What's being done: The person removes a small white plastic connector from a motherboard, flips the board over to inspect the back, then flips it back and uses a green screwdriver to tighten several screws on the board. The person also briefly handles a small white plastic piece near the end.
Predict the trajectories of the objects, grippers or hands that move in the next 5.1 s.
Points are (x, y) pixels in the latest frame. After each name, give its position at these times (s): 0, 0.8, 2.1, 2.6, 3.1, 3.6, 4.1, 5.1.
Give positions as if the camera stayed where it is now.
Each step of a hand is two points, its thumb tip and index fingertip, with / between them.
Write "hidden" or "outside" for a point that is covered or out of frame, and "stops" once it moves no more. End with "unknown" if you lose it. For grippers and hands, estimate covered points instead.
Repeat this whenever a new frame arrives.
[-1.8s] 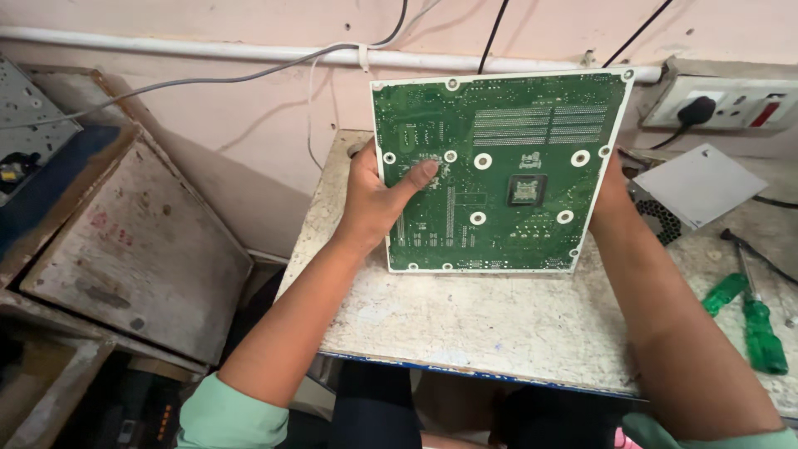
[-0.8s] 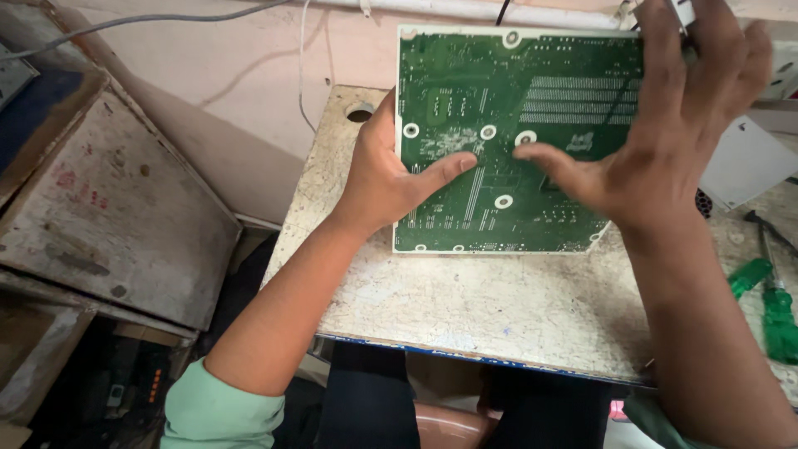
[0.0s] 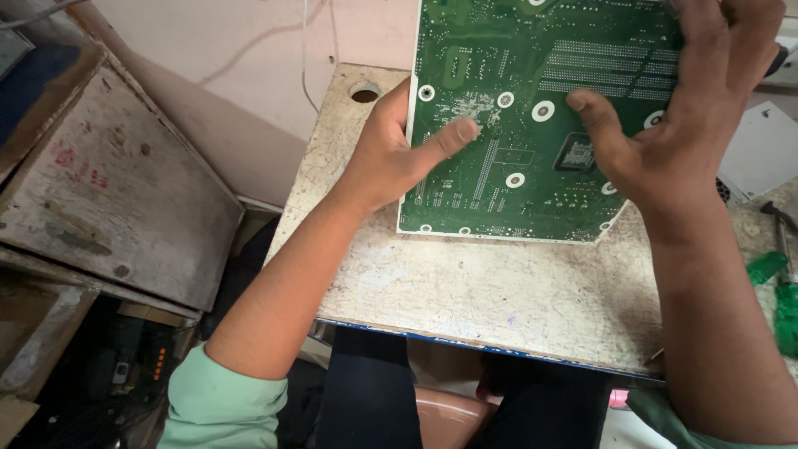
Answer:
green motherboard: (530, 118) (524, 121) (534, 121) (530, 120) (516, 120) (533, 134) (506, 148) (489, 232)
left hand: (475, 134)/(471, 93) (460, 118)/(455, 105) (418, 81)/(431, 60) (415, 91)/(429, 63) (404, 90)/(421, 70) (411, 88)/(423, 66) (364, 118)/(386, 102) (415, 101)/(408, 104)
right hand: (590, 111)/(671, 5) (556, 155)/outside (604, 134)/(755, 13) (708, 54)/(722, 33) (725, 27)/(647, 11) (764, 55)/(698, 46) (693, 94)/(674, 78) (586, 250)/(588, 215)

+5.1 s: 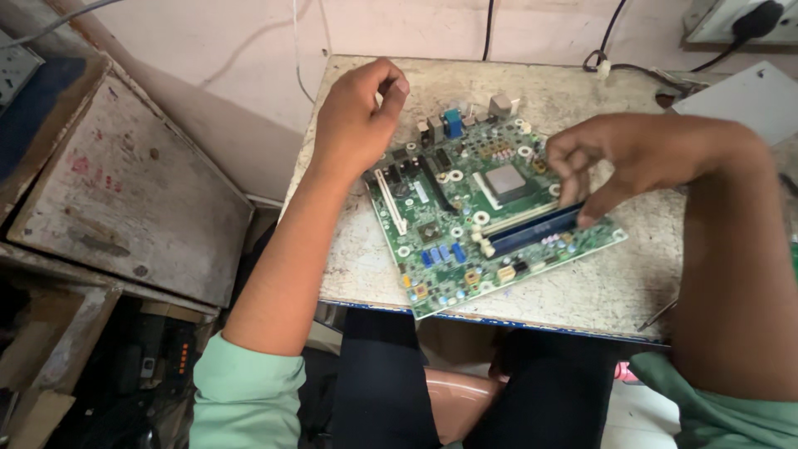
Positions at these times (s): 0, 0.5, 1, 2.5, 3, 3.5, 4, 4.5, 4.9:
green motherboard: (486, 210) (472, 213) (477, 223) (480, 229) stops
small silver-white finned heatsink: hidden hidden hidden (476, 116) (420, 229) (415, 233) (419, 237) stops
left hand: (405, 86)/(399, 89) (427, 132)/(414, 121) (439, 167)/(435, 137) (414, 147)/(411, 123) (421, 176)/(410, 143) stops
right hand: (582, 221)/(582, 187) (523, 209)/(526, 189) (489, 123)/(490, 91) (461, 134)/(465, 116) (433, 255)/(409, 220) (427, 255)/(412, 222) (437, 262)/(422, 224) (439, 256)/(426, 229) (445, 254)/(423, 238)

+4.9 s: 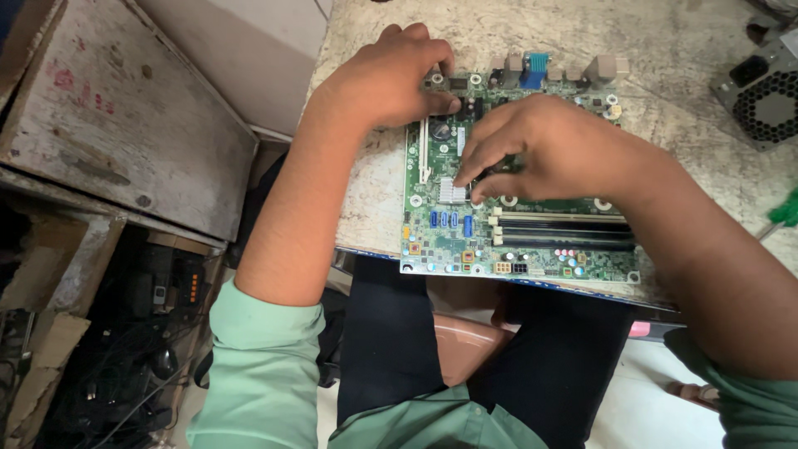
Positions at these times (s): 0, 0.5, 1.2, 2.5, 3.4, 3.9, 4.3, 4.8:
left hand: (452, 112)/(442, 73) (453, 112)/(442, 70) (445, 98)/(433, 80) (423, 203)/(441, 177) (449, 209)/(450, 177) (451, 207)/(450, 179) (447, 210)/(458, 178) (445, 209)/(453, 192)
right hand: (478, 206)/(455, 187) (473, 210)/(465, 187) (478, 190)/(464, 181) (484, 204)/(481, 182) (478, 191)/(468, 179) (478, 184)/(470, 175) (480, 190)/(473, 181) (484, 177)/(480, 169)

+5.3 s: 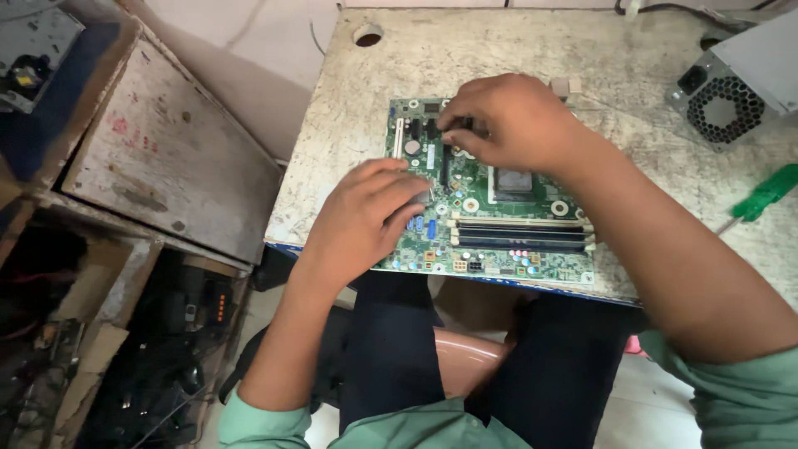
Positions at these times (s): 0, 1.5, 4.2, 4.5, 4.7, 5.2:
left hand: (420, 209)/(425, 186) (434, 197)/(426, 186) (447, 188)/(433, 169) (448, 190)/(441, 155) (420, 165)/(409, 151) (416, 209)/(412, 185)

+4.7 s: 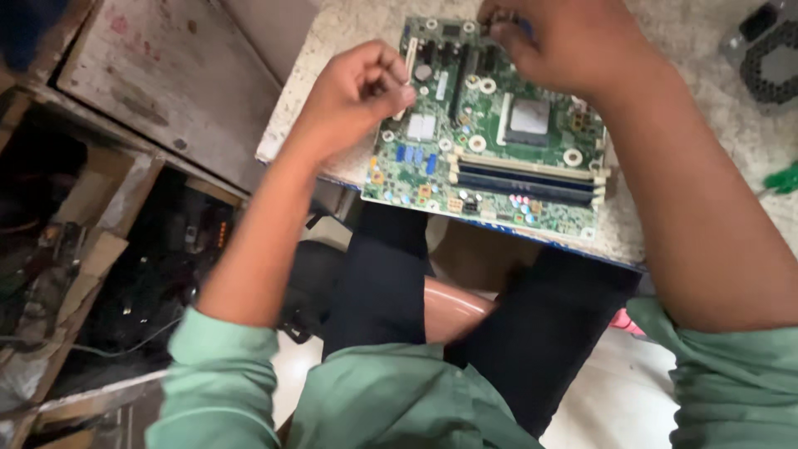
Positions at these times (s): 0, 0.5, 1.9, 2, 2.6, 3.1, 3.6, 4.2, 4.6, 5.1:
left hand: (423, 93)/(414, 75) (414, 144)/(413, 115) (392, 90)/(398, 62) (392, 88)/(399, 62) (391, 94)/(402, 70) (388, 92)/(401, 71) (396, 99)/(404, 73) (397, 99)/(404, 74) (396, 85)/(398, 54) outside

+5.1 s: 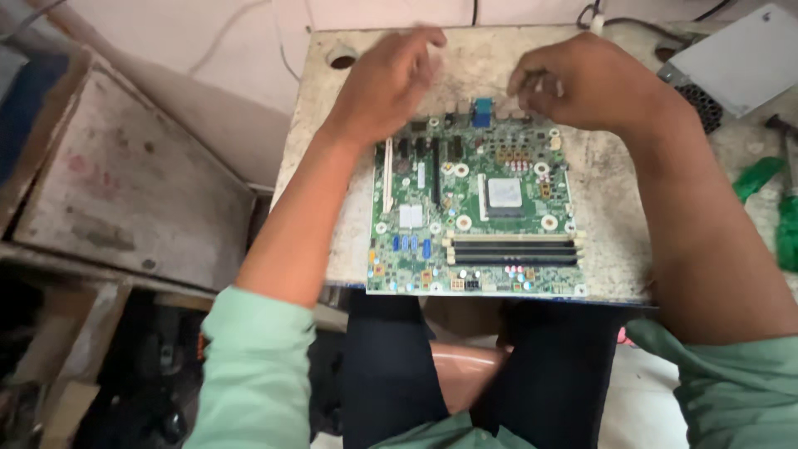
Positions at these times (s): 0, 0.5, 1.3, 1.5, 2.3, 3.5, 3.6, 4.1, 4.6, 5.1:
slim green-handled screwdriver: (743, 188) (743, 188) hidden hidden (540, 57) (523, 61) (523, 61) (524, 64) (522, 65) (520, 71)
left hand: (458, 61)/(455, 38) (446, 96)/(440, 91) (458, 114)/(452, 98) (460, 112)/(452, 104) (480, 146)/(480, 128) (474, 150)/(479, 138) stops
right hand: (529, 100)/(511, 84) (716, 175)/(767, 175) (776, 230)/(782, 215) (734, 86)/(714, 81) (514, 87)/(511, 96) (499, 89)/(491, 85) (499, 89)/(490, 85) (500, 93)/(492, 87) (497, 97)/(494, 95) (496, 104)/(491, 111)

